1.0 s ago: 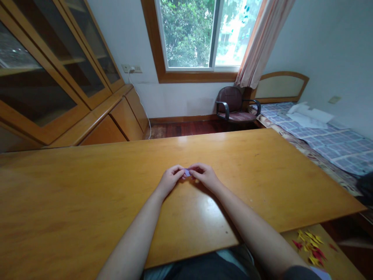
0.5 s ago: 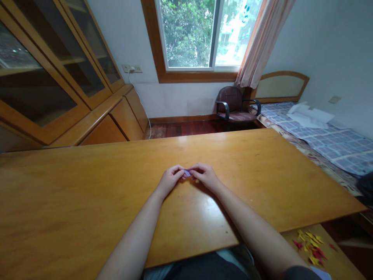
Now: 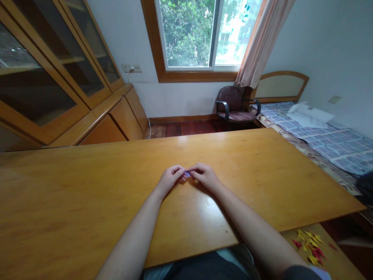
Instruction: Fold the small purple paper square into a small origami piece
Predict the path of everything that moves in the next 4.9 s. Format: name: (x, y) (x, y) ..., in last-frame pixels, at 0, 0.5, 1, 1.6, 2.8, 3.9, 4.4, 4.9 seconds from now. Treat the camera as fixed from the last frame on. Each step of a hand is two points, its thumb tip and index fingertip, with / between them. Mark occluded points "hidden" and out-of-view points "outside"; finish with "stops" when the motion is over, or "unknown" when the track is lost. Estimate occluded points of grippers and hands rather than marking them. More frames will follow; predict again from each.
left hand: (186, 170)/(186, 174) (187, 169)/(186, 172) (187, 173)/(185, 172) (186, 173)/(186, 172) (186, 169)/(184, 170) (190, 174)/(186, 175) stops
right hand: (191, 173)/(187, 172) (191, 172)/(187, 171) (192, 172)/(187, 172) (191, 172)/(189, 172) (188, 174)/(190, 165) stops

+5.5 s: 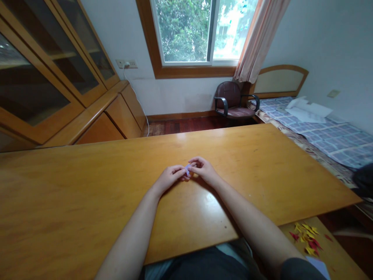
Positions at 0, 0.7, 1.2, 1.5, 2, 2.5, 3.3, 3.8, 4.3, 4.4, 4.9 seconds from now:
left hand: (187, 171)/(189, 175) (187, 169)/(186, 174) (187, 169)/(186, 174) (188, 170)/(186, 176) (187, 173)/(188, 178) (188, 172)/(186, 178) (187, 170)/(186, 174) (184, 167)/(184, 167) (185, 168)/(185, 169) stops
right hand: (189, 169)/(190, 163) (188, 169)/(189, 164) (188, 169)/(189, 165) (188, 168)/(188, 168) (188, 168)/(189, 172) (188, 168)/(188, 170) stops

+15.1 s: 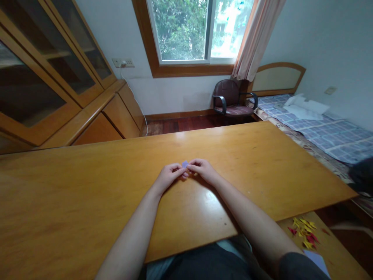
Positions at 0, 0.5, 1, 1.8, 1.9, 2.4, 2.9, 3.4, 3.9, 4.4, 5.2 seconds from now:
left hand: (187, 169)/(185, 173) (185, 168)/(186, 171) (185, 169)/(184, 172) (184, 166)/(184, 170) (183, 166)/(184, 170) (185, 168)/(184, 172) (184, 166)/(182, 170) (185, 168)/(185, 165) (183, 167)/(182, 168) stops

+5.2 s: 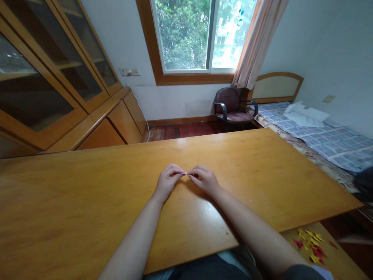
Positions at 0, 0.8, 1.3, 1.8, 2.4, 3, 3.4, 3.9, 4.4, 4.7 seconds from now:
left hand: (184, 173)/(185, 175) (184, 174)/(184, 175) (181, 169)/(180, 165) (180, 169)/(178, 164) (183, 173)/(184, 169) (183, 172)/(183, 170) (184, 173)/(184, 172) stops
right hand: (190, 175)/(188, 177) (189, 177)/(187, 178) (190, 176)/(187, 177) (189, 177)/(185, 172) (191, 172)/(189, 170) stops

